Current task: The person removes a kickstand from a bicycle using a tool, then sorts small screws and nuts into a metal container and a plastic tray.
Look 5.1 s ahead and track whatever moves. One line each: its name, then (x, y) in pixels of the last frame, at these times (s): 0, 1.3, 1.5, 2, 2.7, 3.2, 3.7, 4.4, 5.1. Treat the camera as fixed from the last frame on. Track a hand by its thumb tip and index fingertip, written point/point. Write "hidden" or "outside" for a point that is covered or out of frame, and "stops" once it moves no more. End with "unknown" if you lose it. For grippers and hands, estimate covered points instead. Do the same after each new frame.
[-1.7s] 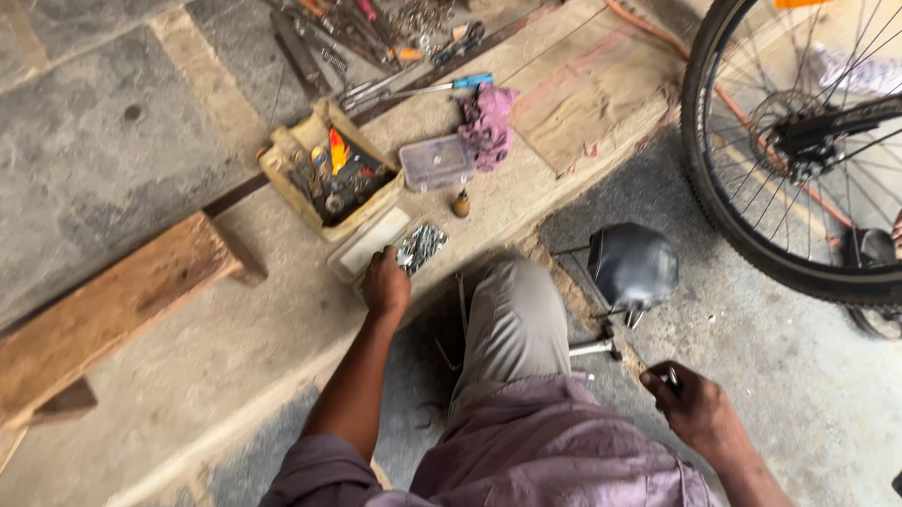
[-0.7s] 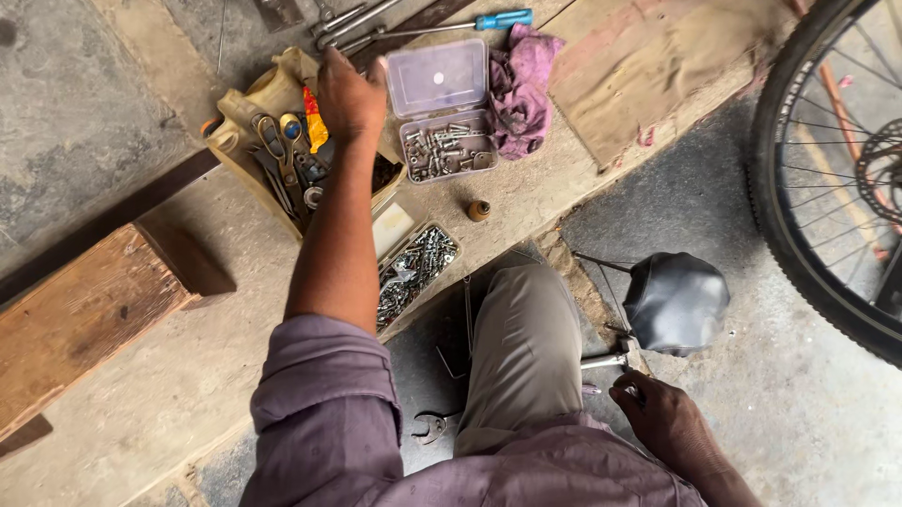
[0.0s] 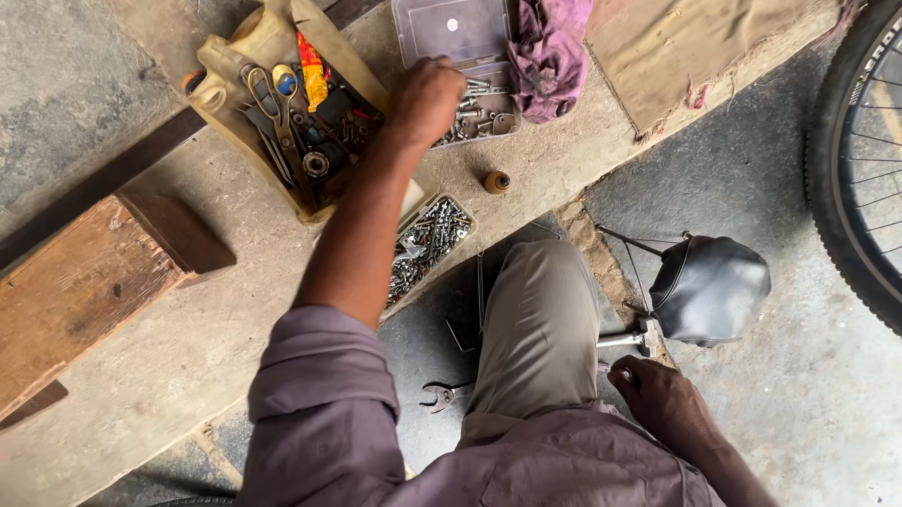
small silver wrench: (623, 375) (525, 154) stops
small metal bolt: hidden (501, 316) (549, 318) (549, 323) (514, 311) hidden hidden hidden hidden
left hand: (448, 88)/(451, 99) (520, 322)/(519, 316) (544, 323)/(546, 311) (548, 337)/(540, 323) (512, 309)/(515, 338) (380, 227)/(377, 228) (336, 196)/(335, 194) (369, 229)/(365, 226) (395, 194)/(388, 190)
right hand: (616, 375)/(619, 375) (575, 231)/(573, 214) (556, 306)/(541, 299) (559, 309)/(542, 304) (524, 321)/(519, 300) (456, 173)/(445, 164) (473, 142)/(432, 137) (436, 119)/(443, 110) (551, 207)/(547, 197)

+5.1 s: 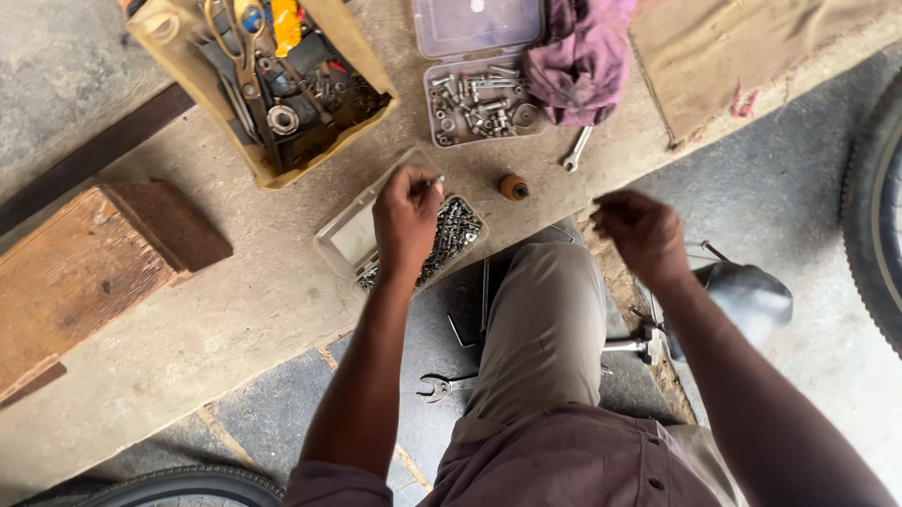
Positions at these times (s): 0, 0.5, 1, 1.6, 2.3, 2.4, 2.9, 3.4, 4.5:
small metal bolt: hidden hidden hidden hidden (618, 241) (631, 243) (672, 290) (686, 312) (653, 314)
small metal nut: hidden hidden hidden hidden (545, 143) (582, 213) (657, 287) (673, 310) hidden
left hand: (438, 184)/(431, 179) (470, 133)/(470, 123) (467, 136)/(467, 123) (505, 116)/(517, 121) (534, 149)/(539, 142) (574, 205)/(570, 197) (644, 292)/(642, 279) (671, 323)/(670, 314) (644, 338)/(649, 330)
right hand: (601, 210)/(596, 198) (592, 283)/(591, 274) (593, 261)/(586, 254) (592, 265)/(587, 260) (624, 257)/(619, 246) (646, 258)/(642, 242) (690, 316)/(690, 293) (704, 314)/(682, 315) (668, 290)/(639, 290)

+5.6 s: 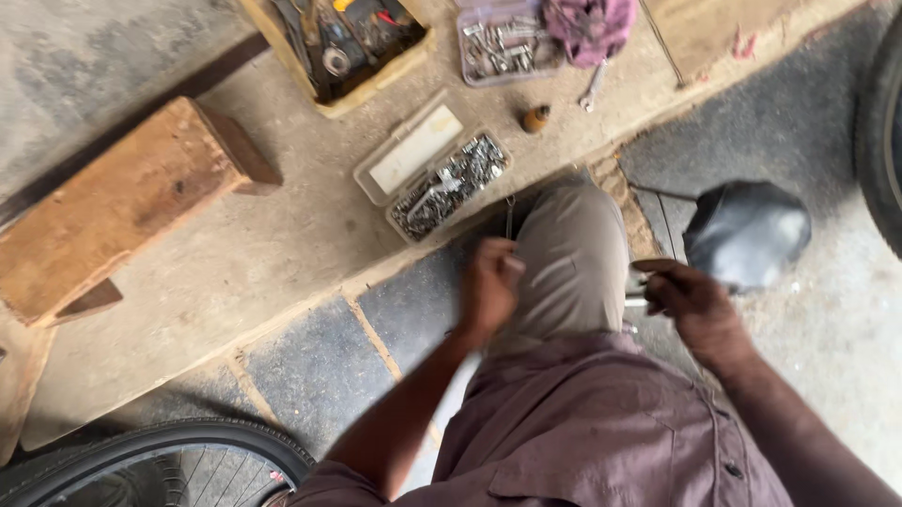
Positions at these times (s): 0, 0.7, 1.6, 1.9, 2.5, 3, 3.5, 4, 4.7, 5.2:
small metal bolt: (641, 282) (725, 391) outside outside outside outside outside (799, 504) (807, 450) (729, 362)
left hand: (515, 258)/(512, 246) (470, 293)/(470, 286) (632, 121)/(638, 122) (673, 299)/(673, 305) outside outside outside outside/(774, 499) (806, 445)/(797, 450) (708, 348)/(710, 361)
right hand: (650, 280)/(636, 270) (734, 399)/(718, 380) outside outside outside outside outside (800, 506)/(790, 497) (811, 471)/(830, 460) (750, 370)/(756, 367)

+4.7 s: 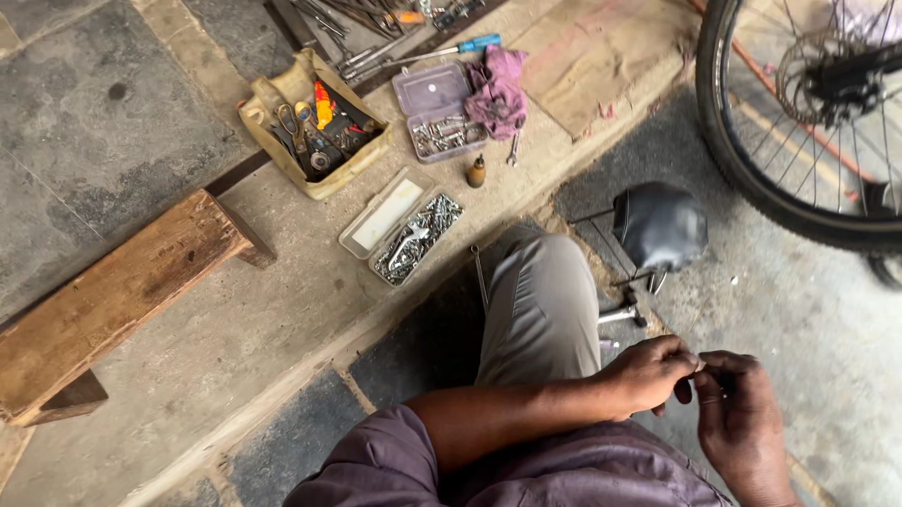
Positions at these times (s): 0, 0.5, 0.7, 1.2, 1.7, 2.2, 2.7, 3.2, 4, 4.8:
small metal bolt: (698, 365) (623, 300) (583, 266) hidden hidden hidden hidden hidden hidden hidden
left hand: (698, 362)/(695, 373) (609, 296)/(614, 309) (578, 262)/(588, 266) (508, 147)/(517, 162) (363, 54)/(358, 45) (385, 65)/(381, 69) (396, 84)/(387, 80) (399, 83)/(391, 81) (404, 88)/(397, 85) (408, 87)/(402, 83)
right hand: (700, 379)/(712, 364) (635, 297)/(639, 293) (584, 250)/(585, 241) (530, 166)/(530, 125) (542, 145)/(539, 127) outside outside outside outside outside

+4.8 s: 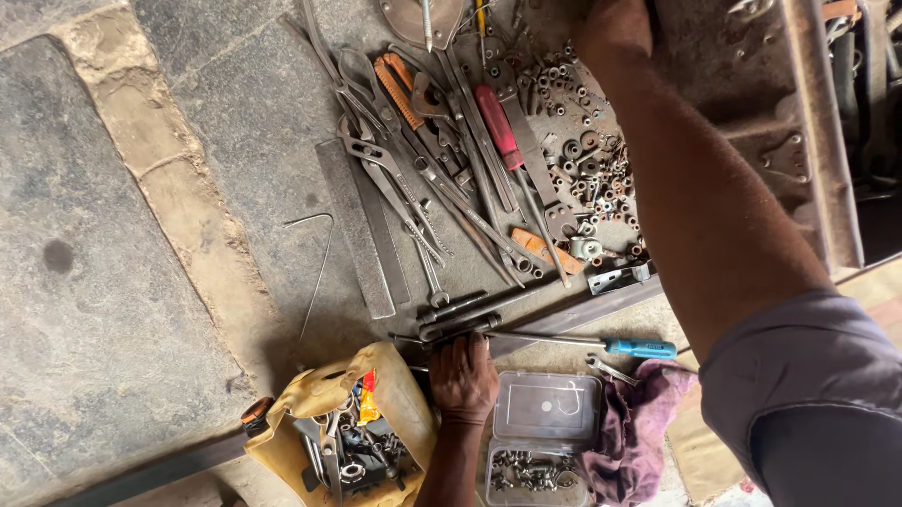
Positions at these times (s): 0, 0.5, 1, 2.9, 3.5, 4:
left hand: (480, 342)/(475, 332) (481, 342)/(476, 332) (483, 339)/(479, 327) (494, 322)/(490, 313) (450, 264)/(441, 264) outside
right hand: (586, 21)/(607, 7) (582, 81)/(567, 50) unknown

